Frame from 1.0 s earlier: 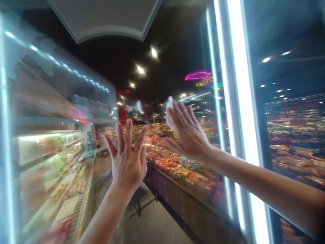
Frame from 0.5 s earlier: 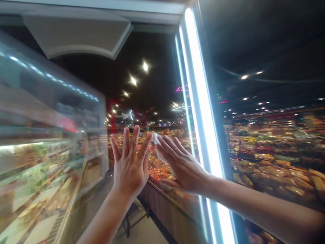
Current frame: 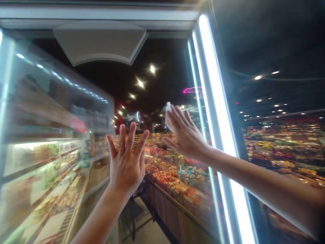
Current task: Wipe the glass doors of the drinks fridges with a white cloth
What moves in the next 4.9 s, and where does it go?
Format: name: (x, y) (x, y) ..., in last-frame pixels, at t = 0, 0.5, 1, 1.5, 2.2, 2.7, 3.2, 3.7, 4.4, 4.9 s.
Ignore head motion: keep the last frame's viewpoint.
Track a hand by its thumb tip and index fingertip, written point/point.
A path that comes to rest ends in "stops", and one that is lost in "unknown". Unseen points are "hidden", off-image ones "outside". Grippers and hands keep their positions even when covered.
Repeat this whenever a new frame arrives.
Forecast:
white cloth: (169, 113) (112, 111) (42, 139) (36, 110) (115, 98) (182, 81) (154, 99) (71, 128) (19, 161) (89, 124)
left hand: (143, 151)/(149, 131) (92, 152)/(93, 132) (40, 152)/(27, 132) (28, 152)/(10, 133) (102, 121)/(100, 97) (148, 120)/(154, 97) (133, 122)/(136, 101) (63, 129)/(62, 109) (12, 162)/(1, 141) (53, 164)/(41, 143)
right hand: (158, 146)/(166, 114) (104, 148)/(107, 114) (51, 164)/(40, 127) (39, 145)/(34, 110) (114, 128)/(111, 95) (164, 113)/(173, 82) (147, 128)/(154, 93) (76, 155)/(69, 117) (24, 188)/(19, 150) (83, 167)/(76, 137)

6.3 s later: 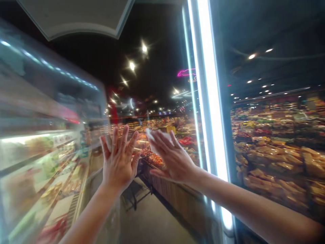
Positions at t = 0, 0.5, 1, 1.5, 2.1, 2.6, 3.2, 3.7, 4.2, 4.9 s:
white cloth: (151, 136) (133, 134) (92, 164) (92, 148) (112, 165) (157, 177) (191, 145) (168, 177) (103, 174) (56, 193)
left hand: (136, 153)/(137, 133) (95, 168)/(89, 150) (78, 173)/(69, 157) (78, 175)/(70, 159) (87, 193)/(78, 179) (128, 194)/(120, 178) (140, 189)/(131, 174) (121, 191)/(114, 174) (69, 199)/(56, 183) (30, 214)/(10, 198)
right hand: (153, 159)/(158, 128) (114, 165)/(121, 140) (84, 176)/(84, 158) (75, 178)/(88, 155) (104, 183)/(103, 166) (151, 184)/(156, 168) (176, 172)/(189, 152) (155, 184)/(168, 165) (90, 191)/(99, 171) (52, 206)/(45, 187)

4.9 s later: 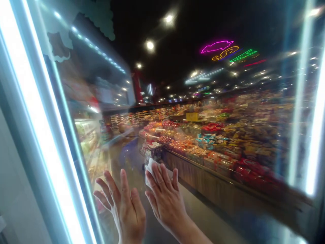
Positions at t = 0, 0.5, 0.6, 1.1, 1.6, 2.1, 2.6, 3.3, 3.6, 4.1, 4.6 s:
white cloth: (151, 169) (166, 149) (166, 138) (221, 87) (261, 134) (226, 102) (243, 139) (185, 149) (153, 166) (124, 127) (181, 148)
left hand: (134, 188)/(123, 172) (175, 162)/(159, 145) (176, 146)/(162, 129) (224, 122)/(243, 92) (243, 145)/(274, 118) (233, 145)/(262, 119) (236, 156)/(263, 134) (190, 170)/(207, 149) (156, 175)/(163, 152) (153, 162)/(153, 138) (188, 172)/(189, 136)
right hand: (146, 182)/(145, 163) (195, 171)/(198, 150) (225, 154)/(243, 132) (258, 144)/(278, 111) (264, 140)/(291, 108) (268, 140)/(276, 111) (265, 140)/(279, 109) (243, 175)/(247, 145) (210, 182)/(211, 153) (193, 172)/(202, 142) (205, 157)/(211, 132)

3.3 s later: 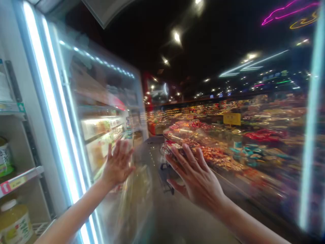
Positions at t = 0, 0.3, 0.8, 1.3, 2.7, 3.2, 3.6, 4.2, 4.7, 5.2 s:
white cloth: (125, 146) (106, 153) (90, 128) (121, 145) (207, 131) (147, 96) (104, 103) (91, 125) (117, 112) (186, 145)
left hand: (134, 163)/(132, 149) (113, 160)/(109, 146) (109, 151)/(101, 136) (124, 162)/(121, 138) (205, 153)/(223, 119) (174, 142)/(173, 113) (134, 141)/(122, 117) (111, 151)/(100, 130) (139, 147)/(130, 123) (191, 160)/(197, 134)
right hand: (168, 176)/(167, 152) (141, 173)/(139, 153) (129, 163)/(127, 143) (142, 156)/(134, 137) (234, 136)/(263, 99) (218, 137)/(236, 104) (163, 133)/(163, 106) (157, 135)/(156, 111) (162, 138)/(155, 116) (211, 146)/(217, 122)

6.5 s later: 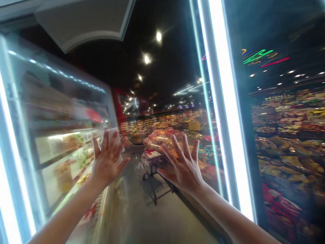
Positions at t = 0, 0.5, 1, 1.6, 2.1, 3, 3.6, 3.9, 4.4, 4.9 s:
white cloth: (113, 137) (87, 161) (63, 202) (72, 163) (117, 192) (160, 180) (106, 164) (72, 159) (58, 186) (66, 201)
left hand: (132, 169)/(132, 152) (106, 180)/(96, 165) (87, 199)/(73, 184) (91, 186)/(78, 172) (132, 198)/(125, 182) (169, 195)/(172, 177) (127, 186)/(118, 168) (97, 183)/(83, 167) (77, 203)/(63, 189) (84, 204)/(74, 188)
right hand: (159, 165)/(163, 143) (147, 176)/(152, 159) (113, 184)/(115, 167) (108, 186)/(108, 171) (147, 180)/(153, 163) (181, 177)/(185, 162) (151, 176)/(152, 162) (125, 181)/(121, 167) (96, 195)/(90, 182) (96, 197)/(90, 182)

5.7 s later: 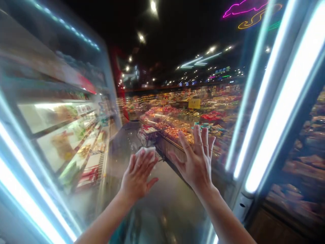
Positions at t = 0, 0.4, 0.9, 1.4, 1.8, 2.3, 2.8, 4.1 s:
white cloth: (146, 155) (180, 152) (123, 114) (59, 125) (17, 118) (24, 150) (64, 125) (195, 87)
left hand: (159, 167)/(156, 146) (187, 168)/(193, 144) (151, 147)/(143, 124) (101, 150)/(73, 129) (66, 149)/(29, 128) (61, 153)/(24, 134) (94, 149)/(69, 123) (204, 128)/(210, 100)
right hand: (169, 149)/(181, 130) (197, 150)/(216, 132) (187, 145)/(205, 126) (131, 143)/(127, 124) (80, 143)/(61, 123) (77, 146)/(54, 126) (106, 133)/(97, 108) (213, 121)/(233, 94)

